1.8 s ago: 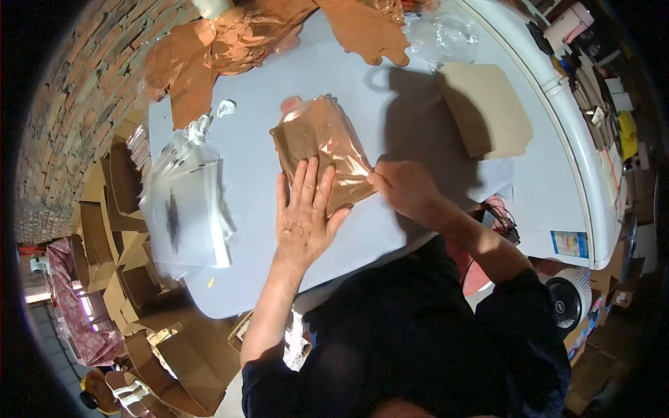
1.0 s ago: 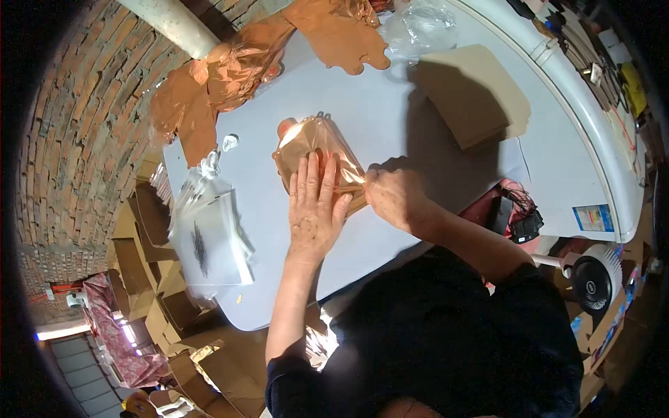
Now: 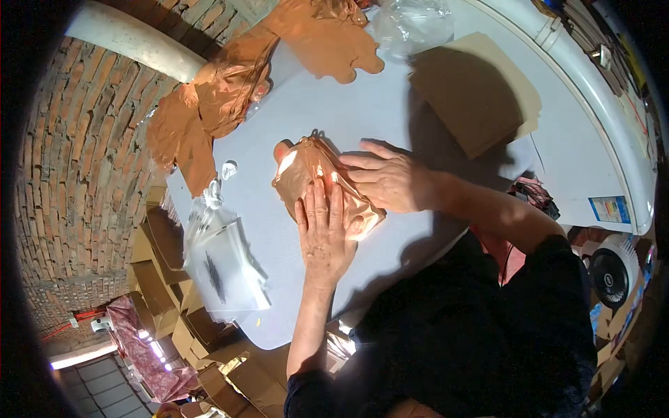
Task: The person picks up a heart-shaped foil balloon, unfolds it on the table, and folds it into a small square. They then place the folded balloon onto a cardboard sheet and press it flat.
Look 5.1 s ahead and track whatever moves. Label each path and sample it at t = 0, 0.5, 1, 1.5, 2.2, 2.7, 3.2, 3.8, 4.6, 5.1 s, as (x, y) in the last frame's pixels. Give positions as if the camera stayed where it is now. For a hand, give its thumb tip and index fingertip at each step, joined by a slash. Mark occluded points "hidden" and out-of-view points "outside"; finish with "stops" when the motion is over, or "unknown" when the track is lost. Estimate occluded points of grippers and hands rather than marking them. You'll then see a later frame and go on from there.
rose-gold foil balloon: (327, 188) (328, 189) (329, 191) (326, 192) (327, 192) (326, 191) (315, 191) (316, 197) (320, 200) (326, 197)
right hand: (371, 199)/(348, 187) (347, 182)/(334, 170) (321, 159)/(299, 150) (313, 137)/(306, 124) (325, 158)/(330, 150) (330, 156)/(326, 145) (316, 205)/(299, 183) (323, 202)/(308, 188) (322, 222)/(306, 185) unknown

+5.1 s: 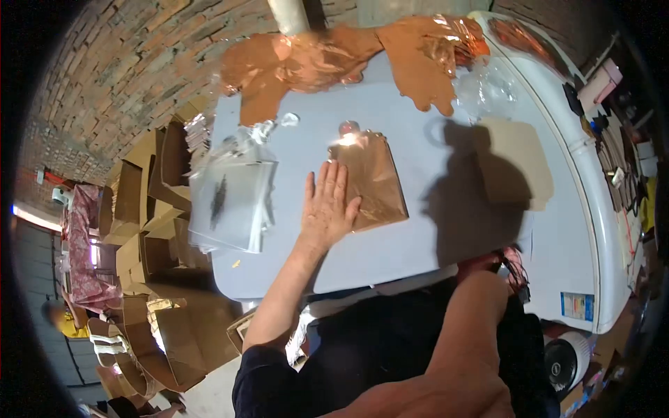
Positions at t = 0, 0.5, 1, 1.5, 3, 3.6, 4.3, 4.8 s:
rose-gold foil balloon: (368, 182) (368, 180) (369, 180) (369, 178) (369, 257) (371, 256) (368, 242) (367, 240)
left hand: (356, 199)/(341, 166) (355, 199)/(338, 167) (357, 200)/(341, 167) (357, 199)/(339, 165) (344, 290)/(355, 269) (347, 290)/(357, 272) (353, 285)/(353, 275) (352, 275)/(345, 272)
right hand: outside (411, 387)/(314, 353) (374, 155)/(388, 141) (368, 149)/(372, 143) (404, 279)/(398, 272) (406, 276)/(400, 269) (407, 272)/(410, 264) (402, 257)/(407, 255)

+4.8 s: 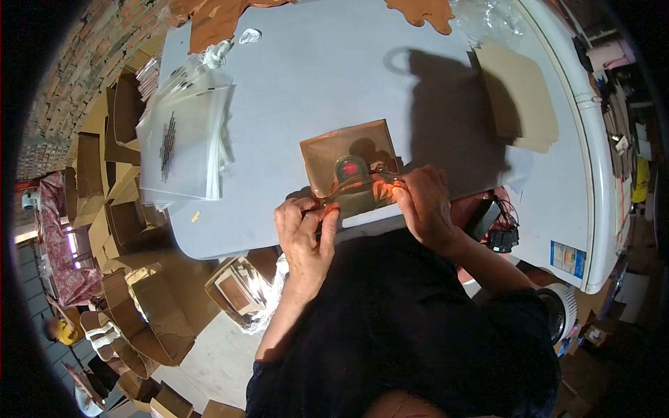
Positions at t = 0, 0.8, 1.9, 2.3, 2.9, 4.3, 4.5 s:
left hand: (335, 215)/(326, 212) (328, 202)/(317, 205) (387, 234)/(365, 175) (387, 231)/(366, 176) (374, 215)/(373, 162) (380, 222)/(363, 184) (378, 221)/(363, 182)
right hand: (395, 191)/(402, 190) (390, 185)/(395, 180) (391, 178)/(397, 176) (369, 228)/(376, 172) (369, 224)/(376, 169) (308, 184)/(296, 149) (321, 169)/(309, 139)

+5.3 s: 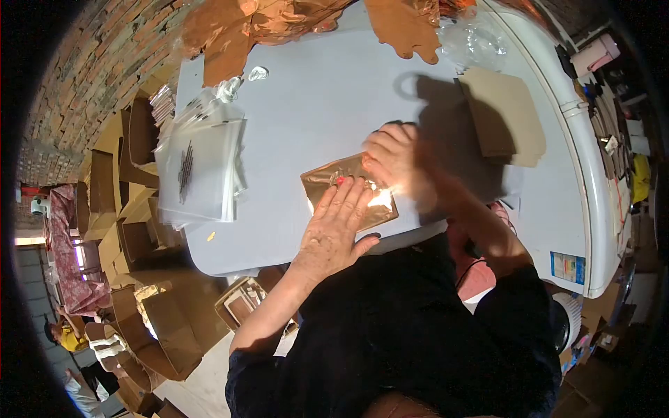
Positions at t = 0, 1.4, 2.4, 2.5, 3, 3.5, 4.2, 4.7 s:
tan cardboard sheet: (503, 116) (510, 116) (340, 83) (338, 120) stops
small white ribbon coil: (258, 73) (258, 73) (258, 73) (258, 73) (259, 75) (342, 108) stops
right hand: (373, 163)/(372, 152) (471, 80)/(481, 65) (279, 72)/(286, 57) (277, 88)/(286, 74) (263, 73)/(267, 68) (384, 142)/(371, 127) (367, 163)/(359, 154) (350, 167)/(349, 157)

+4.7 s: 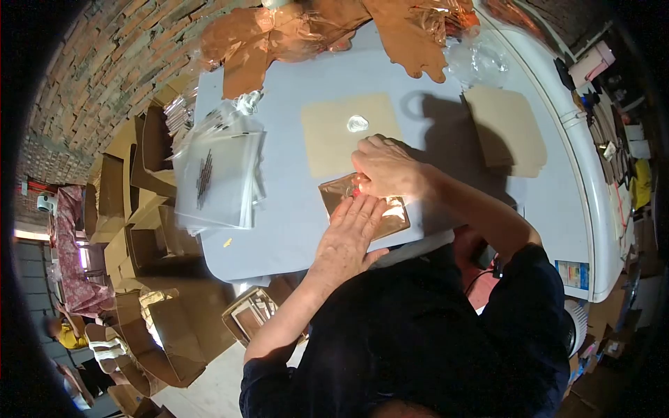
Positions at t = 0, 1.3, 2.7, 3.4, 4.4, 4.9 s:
rose-gold foil balloon: (364, 206) (370, 226) (354, 133) stops
left hand: (388, 251)/(382, 200) (371, 251)/(390, 226) (328, 103)/(334, 114) (367, 131)/(360, 106) (374, 140)/(366, 112) (376, 143)/(370, 111)
right hand: (364, 179)/(364, 170) (406, 251)/(400, 245) (369, 99)/(375, 101) stops

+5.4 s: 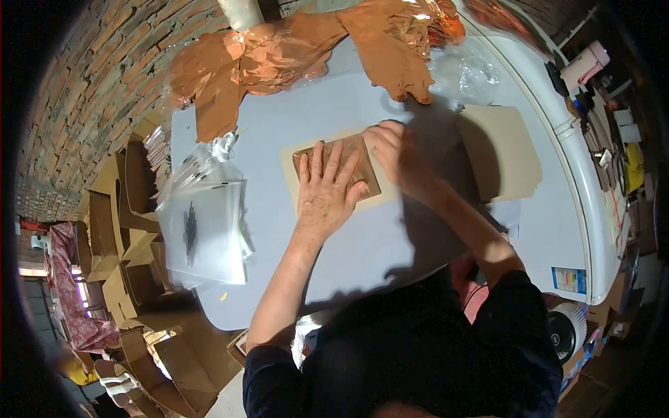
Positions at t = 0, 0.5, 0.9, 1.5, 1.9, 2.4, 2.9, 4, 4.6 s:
rose-gold foil balloon: (338, 170) (338, 170) (338, 168) (336, 170) (335, 171) (334, 174) (334, 173) (376, 269) (376, 269)
tan cardboard sheet: (340, 171) (340, 171) (340, 171) (340, 171) (340, 171) (340, 171) (338, 173) (372, 263) (373, 264)
left hand: (364, 185)/(354, 153) (361, 183)/(348, 148) (364, 184)/(351, 148) (365, 186)/(355, 152) (367, 186)/(359, 154) (356, 184)/(348, 151) (310, 160)/(311, 139) (342, 288)/(339, 264) (345, 284)/(343, 259)
right hand: (372, 153)/(365, 135) (370, 164)/(371, 138) (369, 160)/(368, 137) (370, 156)/(365, 140) (368, 151)/(364, 137) (335, 168)/(331, 135) (329, 171)/(332, 137) (378, 267)/(373, 233) (378, 267)/(368, 238)

